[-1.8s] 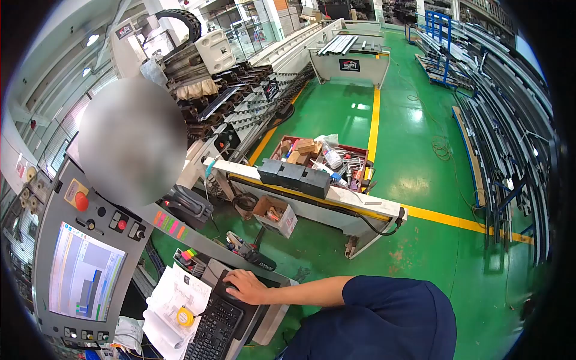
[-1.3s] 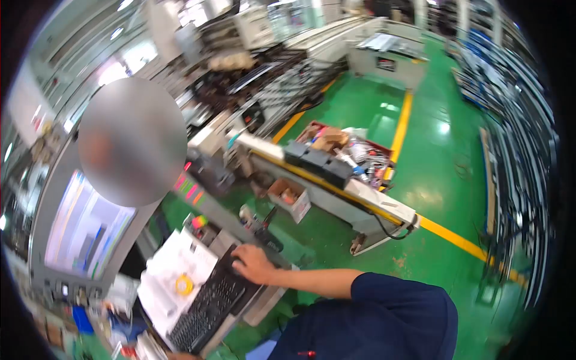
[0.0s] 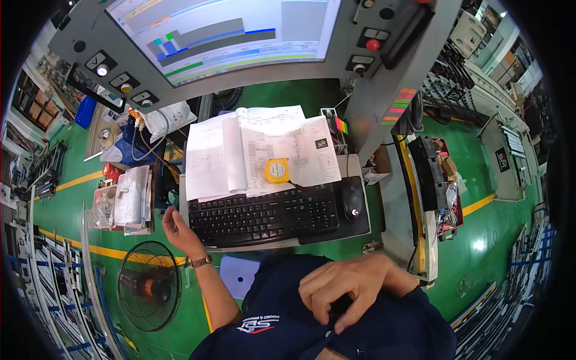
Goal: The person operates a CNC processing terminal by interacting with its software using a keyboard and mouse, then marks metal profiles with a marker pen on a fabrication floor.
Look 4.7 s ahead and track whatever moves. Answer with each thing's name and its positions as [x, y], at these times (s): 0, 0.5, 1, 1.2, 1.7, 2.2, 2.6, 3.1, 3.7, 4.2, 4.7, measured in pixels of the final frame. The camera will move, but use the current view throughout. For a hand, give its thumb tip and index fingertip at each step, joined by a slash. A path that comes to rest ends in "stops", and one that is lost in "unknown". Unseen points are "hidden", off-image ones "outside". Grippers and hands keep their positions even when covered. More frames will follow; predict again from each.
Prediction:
red and silver marker pen: [385, 339] [385, 339] [329, 288] [336, 277] [315, 194] [298, 122] [285, 131] [284, 132] [281, 125] [286, 122] [292, 147]
small red pen cap: hidden hidden hidden hidden [285, 201] [263, 175] [251, 161] [251, 162] [248, 163] [250, 164] [267, 176]
left hand: [173, 212]/[172, 208] [267, 230]/[273, 209] [272, 234]/[283, 214] [275, 242]/[286, 222] [282, 206]/[281, 207] [264, 170]/[273, 171] [252, 160]/[253, 155] [252, 161]/[253, 158] [251, 162]/[252, 157] [255, 165]/[256, 158] [272, 182]/[265, 178]
right hand: [342, 333]/[332, 320] [331, 237]/[330, 226] [314, 278]/[314, 267] [337, 244]/[343, 231] [313, 154]/[315, 147] [289, 121]/[290, 123] [271, 131]/[276, 131] [272, 132]/[277, 132] [270, 124]/[275, 124] [274, 122]/[278, 121] [278, 147]/[280, 149]

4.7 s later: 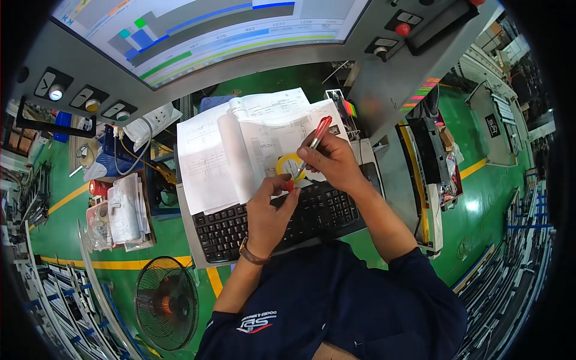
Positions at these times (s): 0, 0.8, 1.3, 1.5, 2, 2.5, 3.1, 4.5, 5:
red and silver marker pen: [313, 147] [326, 173] [370, 151] [392, 220] [398, 289] [452, 334] outside stops
small red pen cap: [289, 184] [315, 201] [346, 165] [375, 257] [393, 321] [445, 347] hidden hidden hidden
left hand: [296, 190]/[287, 186] [314, 210]/[310, 200] [316, 251]/[321, 231] [330, 321]/[351, 309] [356, 309]/[358, 308] [422, 335]/[425, 333] [456, 355]/[455, 355] [460, 233]/[457, 236] [464, 199]/[461, 203]
right hand: [301, 151]/[301, 151] [320, 175]/[318, 173] [368, 148]/[364, 152] [392, 229]/[381, 201] [408, 284]/[395, 263] [447, 338]/[468, 322] outside/[459, 359] [480, 273]/[479, 273] [486, 221]/[483, 222]

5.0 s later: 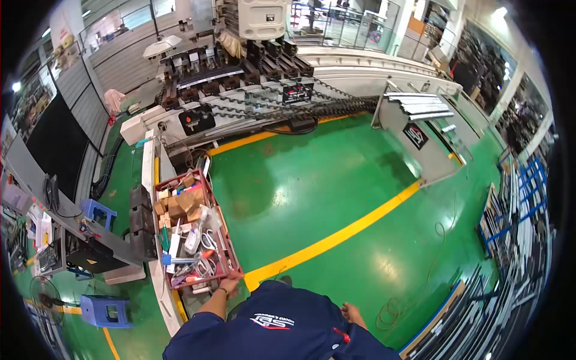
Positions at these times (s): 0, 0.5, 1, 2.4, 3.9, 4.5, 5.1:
teal air blow gun with long nozzle: [142, 142] [142, 142] [142, 142] [147, 96] [275, 96] stops
left hand: [239, 282]/[238, 286] [258, 195]/[257, 197] [219, 154]/[217, 157] [151, 101]/[151, 105] [267, 99]/[265, 99] stops
right hand: [346, 303]/[343, 304] [351, 230]/[349, 235] [305, 131]/[305, 134] [261, 116]/[265, 120] [347, 99]/[352, 107] [347, 110]/[351, 110] [345, 121]/[347, 114]

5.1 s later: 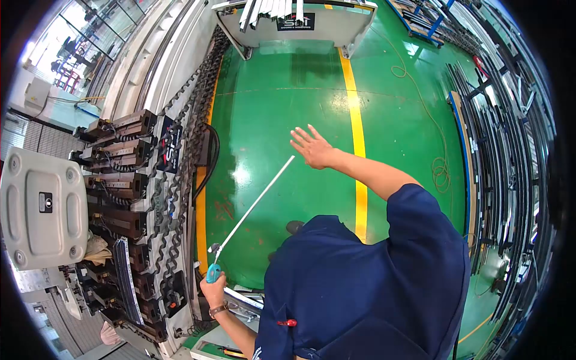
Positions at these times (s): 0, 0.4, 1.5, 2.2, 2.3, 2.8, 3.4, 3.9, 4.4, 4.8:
teal air blow gun with long nozzle: [217, 257] [222, 249] [170, 203] [196, 274] [198, 284] [200, 323] [196, 308] [184, 298] [190, 297] [168, 284]
left hand: [222, 273]/[221, 277] [225, 265]/[224, 270] [224, 295]/[226, 285] [282, 309]/[285, 307] [287, 307]/[291, 305] [276, 301]/[270, 302] [259, 314]/[266, 308] [234, 319]/[233, 314] [229, 319]/[230, 315] [233, 317]/[233, 314]
right hand: [308, 156]/[294, 141] [312, 160]/[302, 146] [194, 150]/[207, 158] [213, 221]/[224, 210] [218, 235]/[226, 223] [212, 271]/[221, 258] [210, 255]/[221, 244] [208, 247]/[216, 240] [212, 244]/[219, 238] [196, 245]/[202, 238]

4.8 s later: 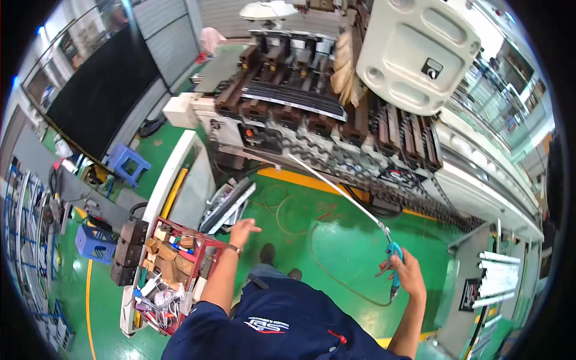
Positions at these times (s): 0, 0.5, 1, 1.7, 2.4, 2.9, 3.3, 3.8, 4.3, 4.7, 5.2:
teal air blow gun with long nozzle: [388, 237] [314, 227] [232, 158] [161, 115] [139, 149] [161, 161] [165, 164] [165, 164] hidden hidden hidden
dark aluminium profile with white film: hidden hidden hidden hidden hidden hidden [302, 32] [302, 32] [302, 32] [299, 35] [327, 32]
left hand: [254, 224]/[255, 222] [314, 265]/[315, 254] [282, 193]/[285, 192] [161, 133]/[164, 132] [151, 154]/[151, 156] [181, 179]/[177, 182] [228, 174]/[227, 177] [288, 114]/[287, 118] [290, 100]/[292, 105] [286, 99]/[288, 103] [292, 104]/[292, 109]
right hand: [392, 256]/[389, 257] [325, 243]/[325, 235] [268, 189]/[270, 174] [318, 214]/[322, 218] [288, 162]/[293, 167] [315, 166]/[319, 172] [341, 141]/[342, 145] [343, 79]/[341, 79] [302, 36]/[305, 35] [293, 35]/[294, 34] [333, 33]/[333, 30]

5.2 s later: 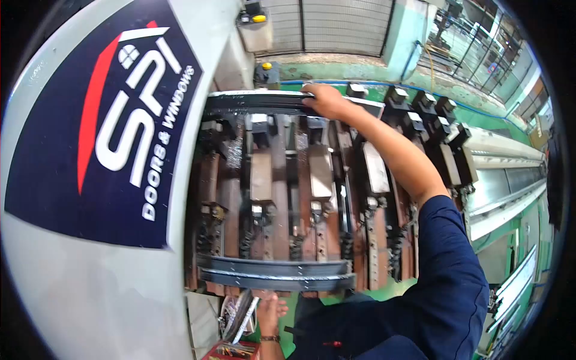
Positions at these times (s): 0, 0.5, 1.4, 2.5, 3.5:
dark aluminium profile with white film: [290, 103] [436, 190] [423, 236] hidden [438, 222]
dark aluminium profile with white film: [275, 281] [275, 281] [284, 284] [327, 293] [246, 105]
left hand: [275, 297]/[276, 296] [310, 291]/[311, 292] [296, 286]/[296, 287] [311, 327]/[302, 320] [227, 315]/[216, 310]
right hand: [305, 103]/[303, 92] [456, 199]/[446, 196] [453, 238]/[451, 223] [344, 283]/[331, 277] [235, 109]/[238, 103]

